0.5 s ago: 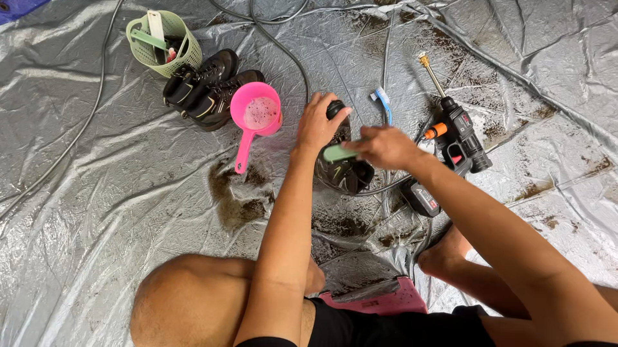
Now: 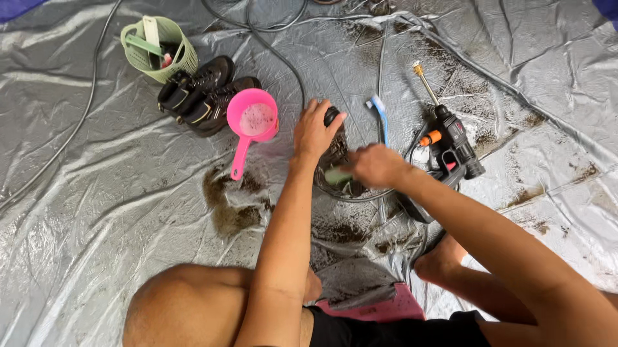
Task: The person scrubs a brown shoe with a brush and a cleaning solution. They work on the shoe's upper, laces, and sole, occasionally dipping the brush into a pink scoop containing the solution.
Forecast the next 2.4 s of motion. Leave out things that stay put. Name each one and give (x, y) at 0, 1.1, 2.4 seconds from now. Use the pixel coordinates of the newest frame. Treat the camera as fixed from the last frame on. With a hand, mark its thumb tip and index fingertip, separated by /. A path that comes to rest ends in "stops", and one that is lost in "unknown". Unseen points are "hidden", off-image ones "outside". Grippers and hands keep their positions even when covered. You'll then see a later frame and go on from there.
brown shoe: (338, 159) (327, 143) (329, 158)
light green scrub brush: (343, 173) (338, 130) (260, 114)
left hand: (351, 113)/(332, 112) (338, 167)/(329, 152) (328, 157)/(314, 151)
right hand: (354, 184)/(354, 178) (326, 155)/(338, 146) (266, 123)/(258, 114)

